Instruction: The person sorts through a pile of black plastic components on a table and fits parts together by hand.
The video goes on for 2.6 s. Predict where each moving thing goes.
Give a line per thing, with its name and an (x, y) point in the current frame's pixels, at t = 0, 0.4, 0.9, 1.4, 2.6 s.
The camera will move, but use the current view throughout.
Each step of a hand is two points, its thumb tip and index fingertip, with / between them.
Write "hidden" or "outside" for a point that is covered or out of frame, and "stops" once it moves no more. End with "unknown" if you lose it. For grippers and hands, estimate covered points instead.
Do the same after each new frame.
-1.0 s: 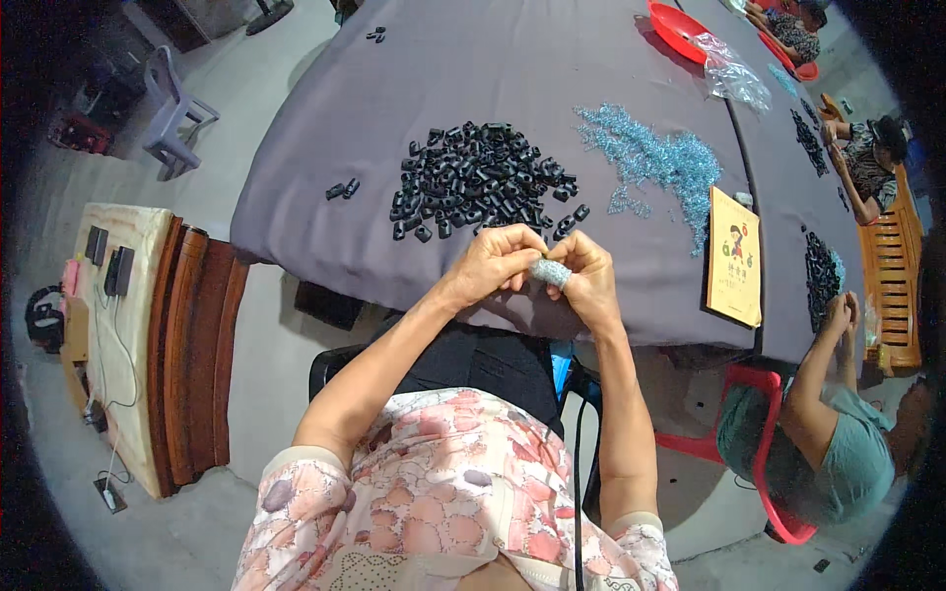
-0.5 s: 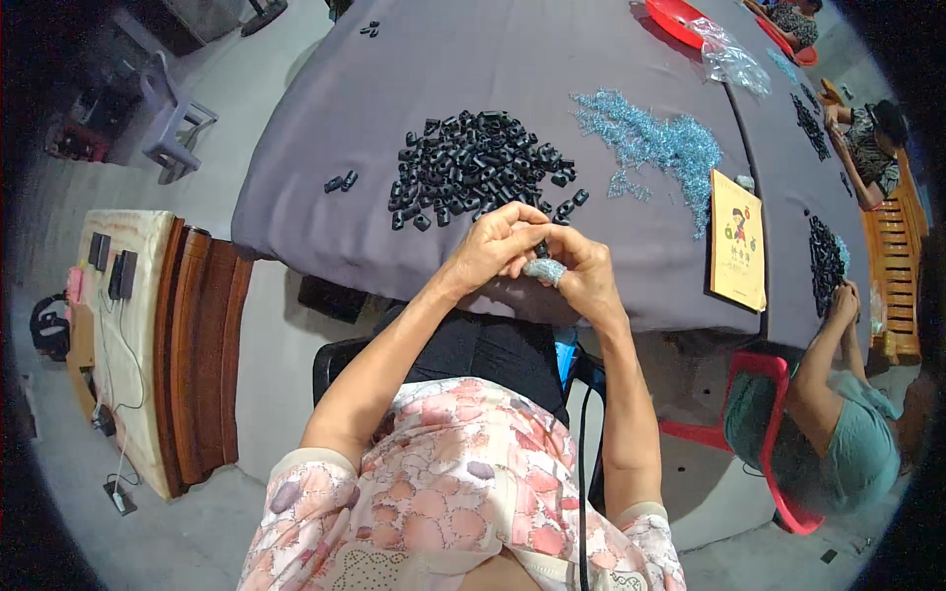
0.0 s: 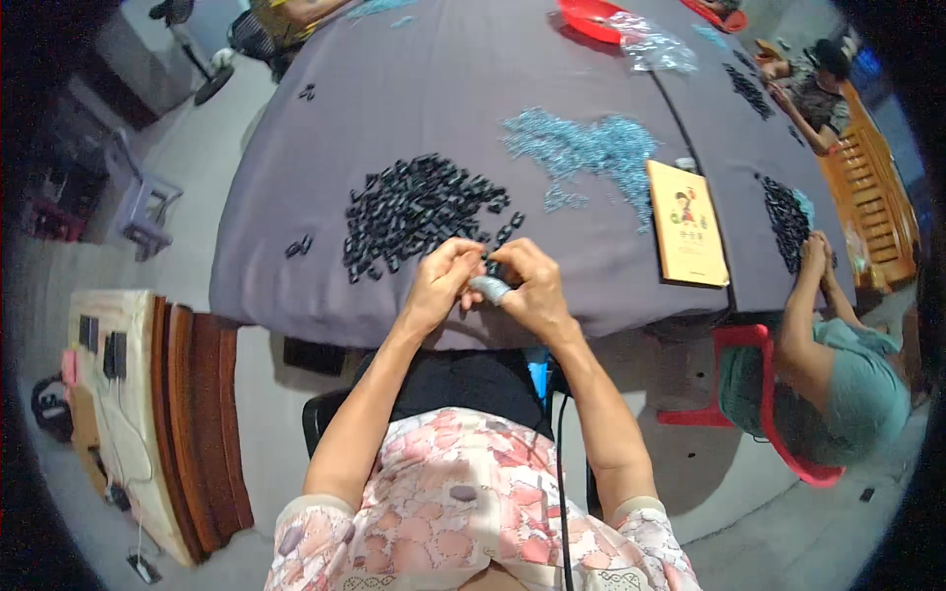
left hand: (473, 253)/(482, 253) (480, 258)/(487, 256) (489, 262)/(494, 259) (496, 265)/(500, 255) (316, 243)/(315, 230)
right hand: (484, 278)/(496, 259) (482, 281)/(496, 261) (491, 283)/(498, 265) (501, 279)/(500, 260) (539, 250)/(527, 231)

